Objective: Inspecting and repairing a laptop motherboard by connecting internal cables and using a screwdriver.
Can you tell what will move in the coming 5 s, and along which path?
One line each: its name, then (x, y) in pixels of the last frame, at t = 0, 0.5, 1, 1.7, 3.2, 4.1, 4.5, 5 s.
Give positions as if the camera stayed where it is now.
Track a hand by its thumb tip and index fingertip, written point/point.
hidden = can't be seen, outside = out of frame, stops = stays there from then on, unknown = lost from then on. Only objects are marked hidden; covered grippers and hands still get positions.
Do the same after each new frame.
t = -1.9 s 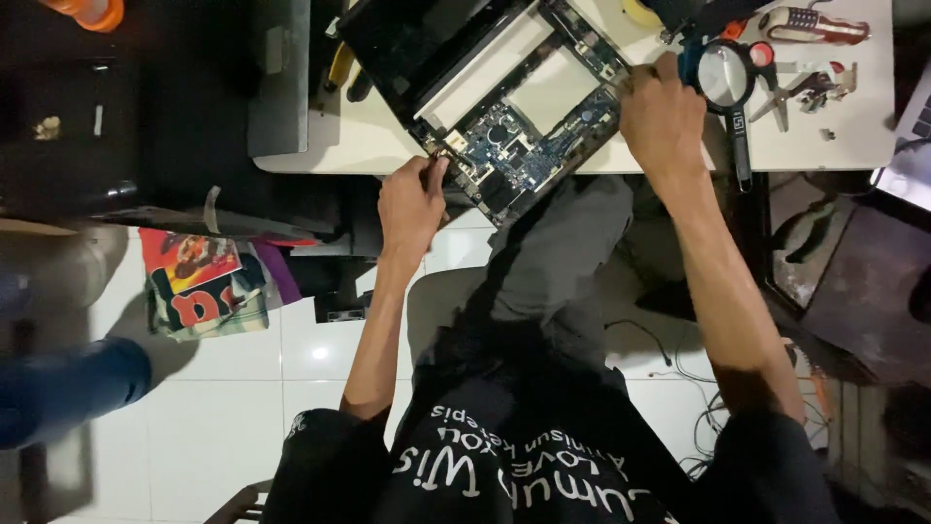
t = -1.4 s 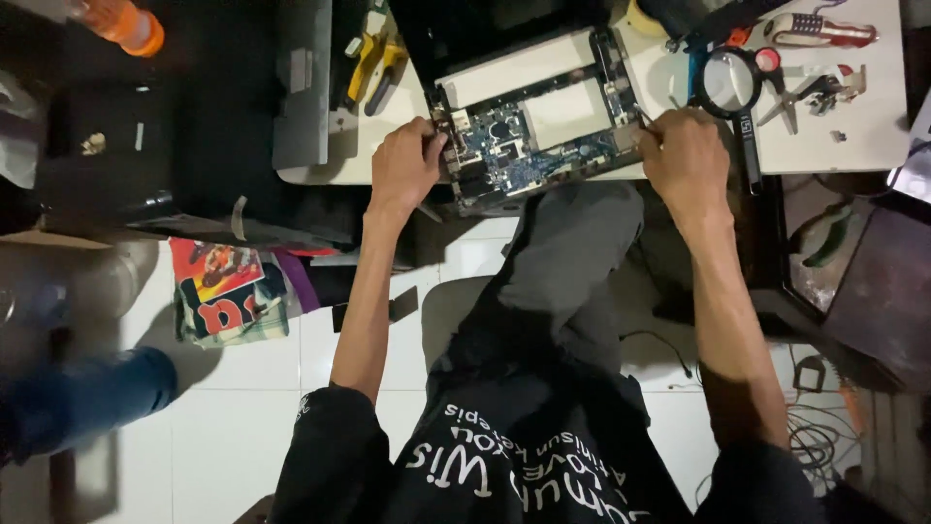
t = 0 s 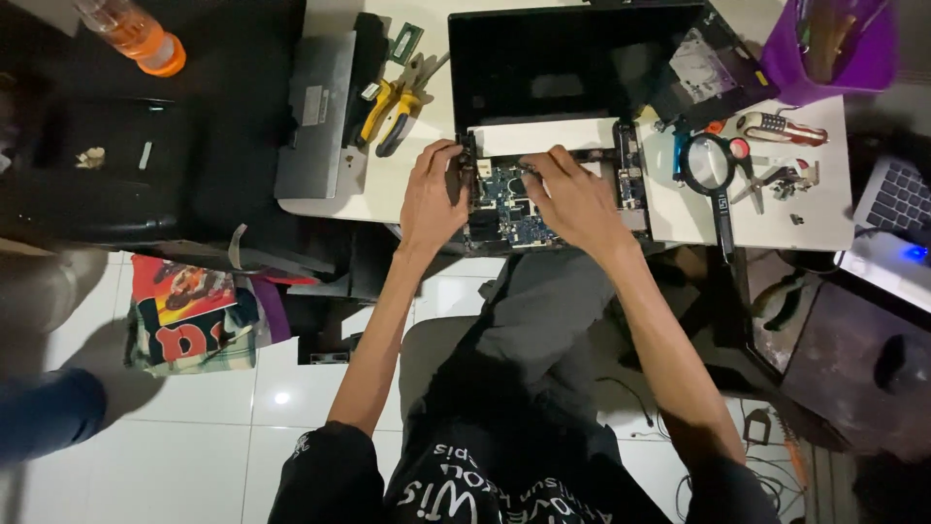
small thin metal tool: (527, 169) (496, 164) (493, 164) (492, 166) (496, 158) stops
right hand: (528, 180)/(525, 165) (506, 165)/(500, 161) (509, 167)/(502, 168) (506, 167)/(503, 170) (506, 160)/(503, 159) stops

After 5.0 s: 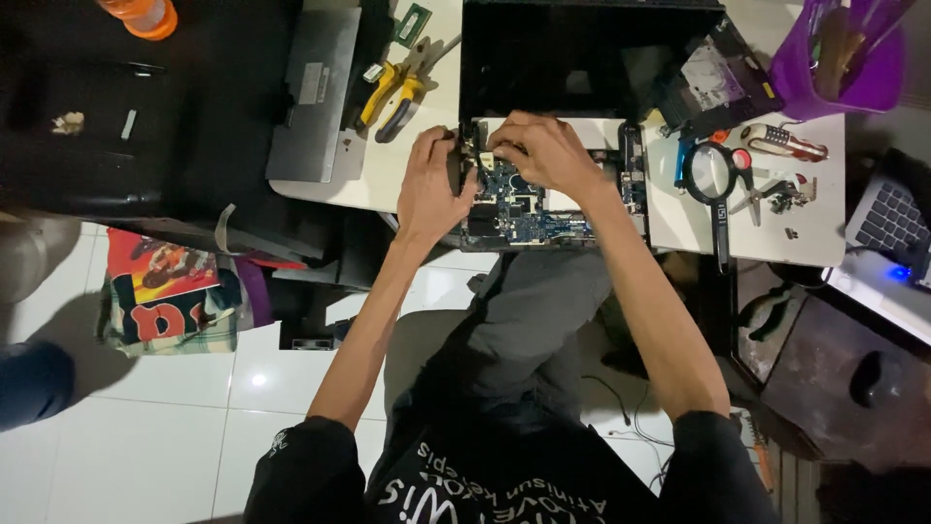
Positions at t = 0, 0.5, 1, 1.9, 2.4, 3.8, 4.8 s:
small thin metal tool: (487, 150) (490, 147) (487, 147) hidden hidden (516, 104) (536, 120)
right hand: (498, 153)/(496, 153) (500, 153)/(495, 151) (497, 150)/(498, 147) (483, 159)/(490, 155) (484, 158)/(490, 157) (502, 111)/(498, 81) (532, 130)/(529, 110)

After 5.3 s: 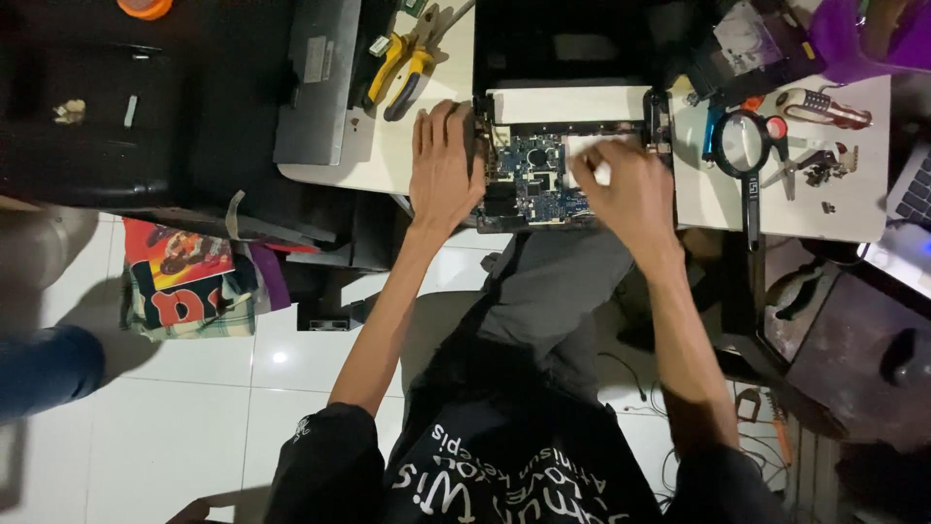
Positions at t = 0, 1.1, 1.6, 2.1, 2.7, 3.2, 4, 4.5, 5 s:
open laptop with exposed motherboard: (573, 115) (581, 123) (583, 126) (581, 127) (581, 134) (579, 135) (579, 144) stops
small thin metal tool: (589, 157) (524, 281) (525, 279) (537, 283) (549, 281) (550, 282) (562, 292) stops
left hand: (478, 147)/(470, 107) (483, 154)/(484, 134) (484, 151)/(498, 128) (475, 158)/(501, 102) (470, 162)/(492, 103) (463, 145)/(493, 102) (477, 147)/(488, 124) stops
right hand: (579, 157)/(589, 168) (551, 230)/(556, 242) (546, 231)/(563, 250) (559, 234)/(574, 241) (566, 243)/(574, 243) (570, 247)/(571, 242) (579, 258)/(593, 252) stops

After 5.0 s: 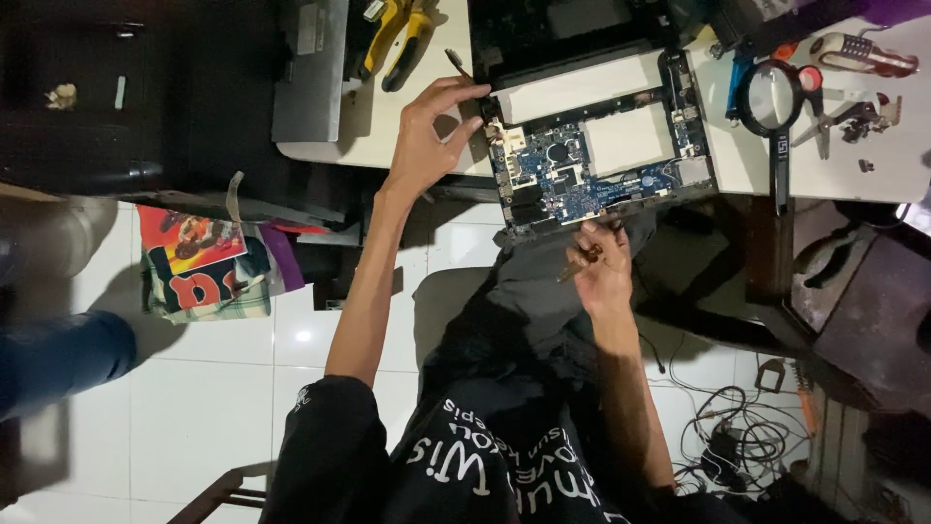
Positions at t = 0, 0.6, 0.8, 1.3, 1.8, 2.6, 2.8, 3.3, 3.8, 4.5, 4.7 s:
black magnifying glass: (772, 109) (772, 109) (772, 109) (772, 109) (772, 109) (772, 109) (772, 109) (779, 101) (634, 105) (520, 158) (520, 157)
small thin metal tool: (572, 269) (596, 216) (521, 144) (495, 123) hidden hidden hidden hidden hidden hidden hidden
left hand: (477, 129)/(487, 92) (500, 170)/(492, 86) (496, 169)/(491, 85) (491, 174)/(487, 91) (493, 172)/(484, 87) (503, 171)/(495, 90) (503, 167)/(495, 85) (502, 165)/(492, 84) (498, 168)/(488, 86) (501, 175)/(490, 89) (504, 174)/(491, 88)
right hand: (591, 229)/(607, 225) (585, 219)/(599, 219) (525, 156)/(522, 145) (503, 132)/(505, 126) (508, 127)/(506, 113) (561, 115)/(557, 100) (738, 109)/(761, 92) (779, 155)/(803, 159) (673, 144)/(700, 125) (573, 177)/(587, 151) (573, 177)/(586, 152)

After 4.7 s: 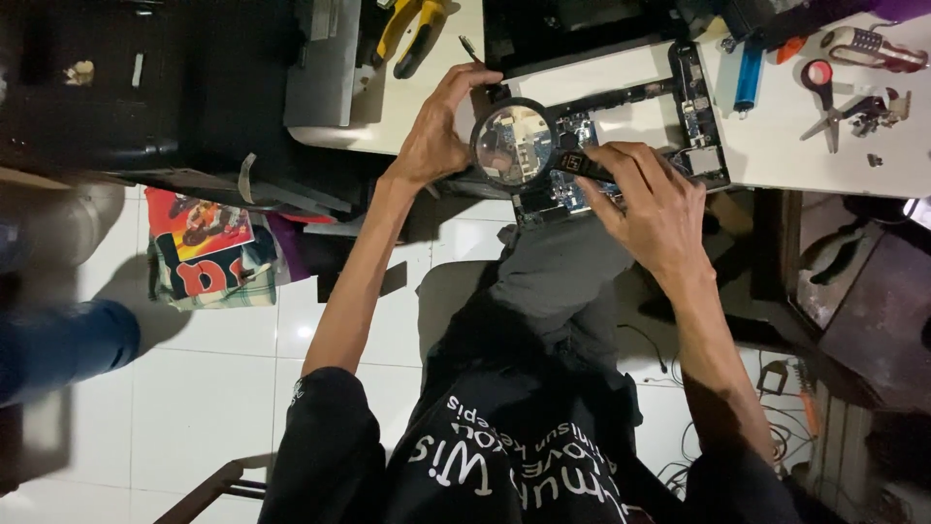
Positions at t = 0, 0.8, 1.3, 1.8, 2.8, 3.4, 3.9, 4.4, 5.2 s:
black magnifying glass: (529, 148) (527, 152) (524, 152) (523, 153) (522, 154) (521, 153) (522, 153) (519, 151) (770, 111)
right hand: (582, 170)/(596, 145) (581, 172)/(596, 146) (576, 174)/(590, 149) (575, 173)/(589, 150) (574, 174)/(587, 151) (573, 174)/(586, 152) (574, 174)/(586, 152) (572, 175)/(586, 152) (774, 169)/(788, 164)

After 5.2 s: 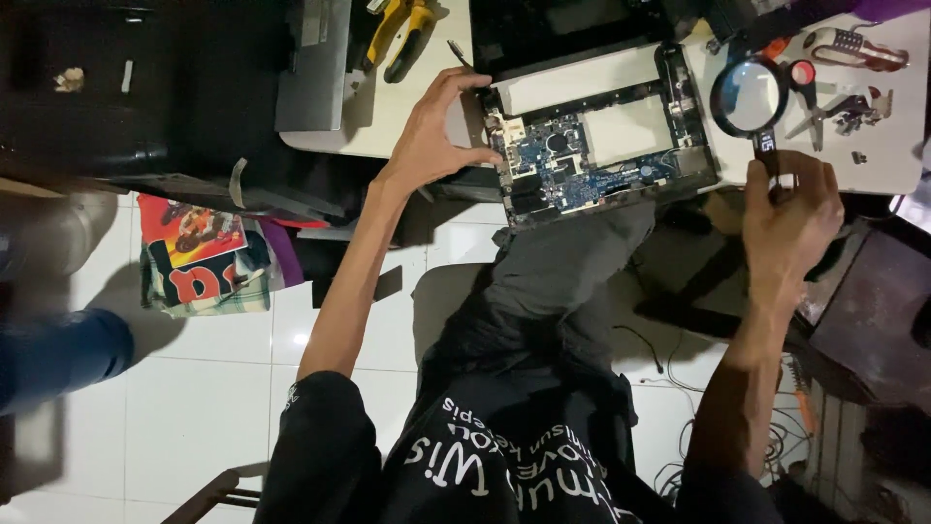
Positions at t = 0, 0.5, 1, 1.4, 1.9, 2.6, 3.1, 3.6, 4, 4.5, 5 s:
small thin metal tool: hidden hidden (501, 134) (498, 126) (500, 126) (506, 119) (509, 119) (509, 116) (517, 105) (502, 87) (508, 110)
right hand: (760, 168)/(773, 162) (759, 163)/(789, 152) (513, 138)/(505, 126) (504, 133)/(499, 122) (503, 132)/(502, 121) (519, 124)/(511, 106) (518, 118)/(514, 113) (521, 114)/(514, 117) (523, 114)/(516, 119) (506, 128)/(518, 117) (510, 130)/(519, 123)

